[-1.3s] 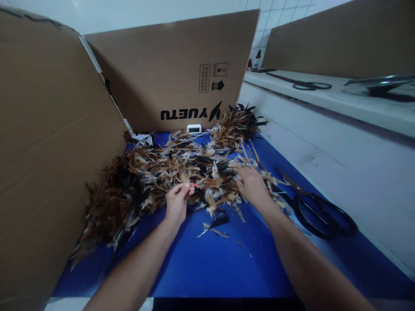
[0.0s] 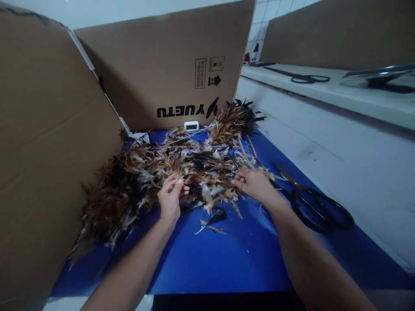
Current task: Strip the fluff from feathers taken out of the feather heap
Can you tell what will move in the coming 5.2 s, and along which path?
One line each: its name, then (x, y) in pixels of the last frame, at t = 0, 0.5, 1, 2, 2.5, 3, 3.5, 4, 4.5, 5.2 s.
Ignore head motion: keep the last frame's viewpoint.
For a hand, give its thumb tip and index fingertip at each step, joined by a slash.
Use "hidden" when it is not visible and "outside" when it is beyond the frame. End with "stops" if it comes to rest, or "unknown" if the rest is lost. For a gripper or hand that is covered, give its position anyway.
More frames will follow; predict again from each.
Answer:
small bunch of brown feathers: (176, 172) (184, 175) (187, 175) (186, 174) (187, 175) (187, 175) stops
left hand: (183, 181)/(184, 180) (187, 184)/(189, 188) (189, 185)/(191, 189) (188, 185)/(190, 187) (189, 185)/(190, 188) (189, 185)/(191, 188) (189, 185)/(192, 191) stops
right hand: (236, 179)/(237, 182) (252, 179)/(247, 175) unknown

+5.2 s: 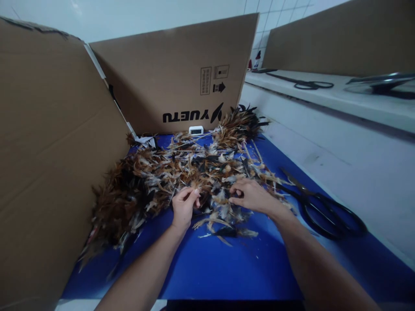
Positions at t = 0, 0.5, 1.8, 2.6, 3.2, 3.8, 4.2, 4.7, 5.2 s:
small bunch of brown feathers: (196, 182) (195, 181) (200, 182) (213, 187) (222, 196) (227, 200) (234, 210) (243, 223) (245, 227)
left hand: (198, 190)/(200, 196) (197, 190)/(199, 196) (200, 190)/(202, 197) (207, 195)/(210, 203) (213, 202)/(217, 208) (214, 205)/(220, 209) (219, 216)/(227, 220) (224, 225)/(230, 228) (225, 228)/(233, 232)
right hand: (232, 196)/(233, 196) (247, 181)/(247, 185) (207, 183)/(198, 178) (186, 174)/(186, 160) (186, 190)/(180, 190) (194, 146)/(193, 142) (205, 151)/(202, 146) (209, 167)/(205, 168) unknown

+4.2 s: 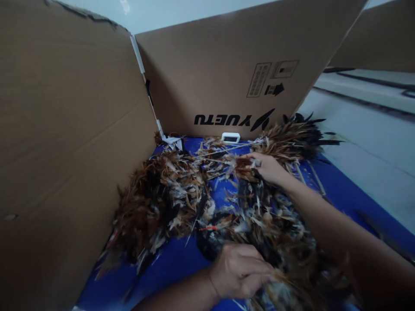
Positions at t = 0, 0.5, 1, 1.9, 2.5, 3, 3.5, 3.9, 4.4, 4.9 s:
small bunch of brown feathers: (300, 276) (312, 300) (318, 310) hidden hidden outside outside (240, 216) (275, 254) (246, 223)
heap of loose mixed feathers: (228, 200) (227, 203) (227, 206) (228, 211) (211, 201) (216, 204) (224, 203) (234, 209) (233, 205) (240, 209)
left hand: (275, 278)/(283, 283) (279, 290)/(284, 293) (280, 297)/(289, 303) outside outside outside outside (243, 229)/(242, 227) (279, 271)/(277, 269) (243, 237)/(240, 233)
right hand: (246, 167)/(242, 160) (253, 192)/(246, 191) unknown

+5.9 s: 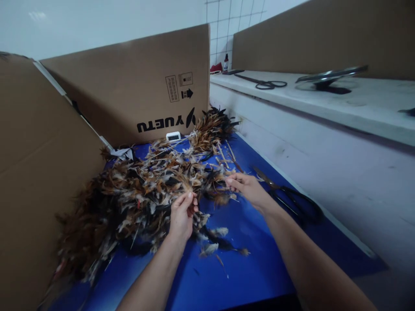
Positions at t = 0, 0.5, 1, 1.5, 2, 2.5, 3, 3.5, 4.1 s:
small bunch of brown feathers: (188, 187) (200, 190) (203, 192) (195, 189) (204, 193) (192, 190) (190, 190) (204, 192) (202, 192)
single brown feather: (220, 195) (215, 197) (215, 199) (217, 199) (215, 201) (218, 196) stops
left hand: (193, 193)/(195, 195) (206, 201)/(208, 204) (207, 203)/(208, 206) (200, 199)/(200, 201) (209, 203)/(209, 207) (199, 199)/(199, 201) (196, 198)/(198, 201) (209, 205)/(211, 210) (207, 203)/(210, 208)
right hand: (227, 179)/(227, 185) (215, 194)/(215, 197) (212, 198)/(212, 203) (215, 191)/(215, 195) (211, 196)/(217, 203) (217, 189)/(218, 192) (217, 190)/(217, 192) (210, 201)/(212, 205) (213, 199)/(215, 202)

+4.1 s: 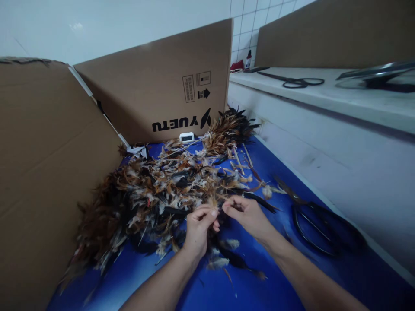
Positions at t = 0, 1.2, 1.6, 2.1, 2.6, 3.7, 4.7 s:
small bunch of brown feathers: (213, 199) (208, 197) (210, 197) (207, 197) (206, 197) (203, 196) (208, 200)
left hand: (217, 211)/(220, 216) (213, 208)/(215, 214) (215, 209)/(217, 216) (212, 208)/(215, 215) (210, 207)/(214, 215) (209, 206)/(211, 211) (214, 209)/(215, 216)
right hand: (224, 207)/(227, 211) (226, 203)/(229, 207) (230, 198)/(234, 202) (225, 199)/(229, 205) (221, 212)/(220, 216) (225, 203)/(231, 209) (223, 209)/(225, 213)

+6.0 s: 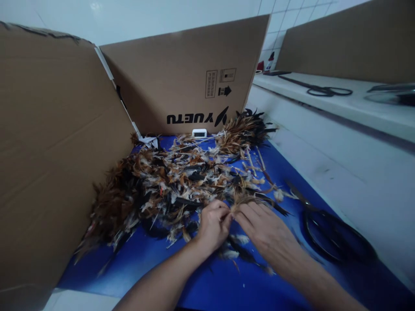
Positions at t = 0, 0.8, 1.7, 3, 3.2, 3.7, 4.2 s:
small bunch of brown feathers: (239, 205) (242, 201) (244, 216) (232, 196) (236, 193) stops
left hand: (232, 213)/(240, 218) (237, 215)/(237, 221) (241, 222)/(243, 224) (232, 206)/(233, 214) (233, 207)/(236, 213) (234, 209)/(228, 211) (230, 209)/(234, 207)
right hand: (244, 218)/(237, 221) (236, 208)/(237, 211) (235, 211)/(237, 215) (231, 204)/(233, 207) (234, 203)/(238, 207) (236, 206)/(241, 208) (237, 207)/(242, 208)

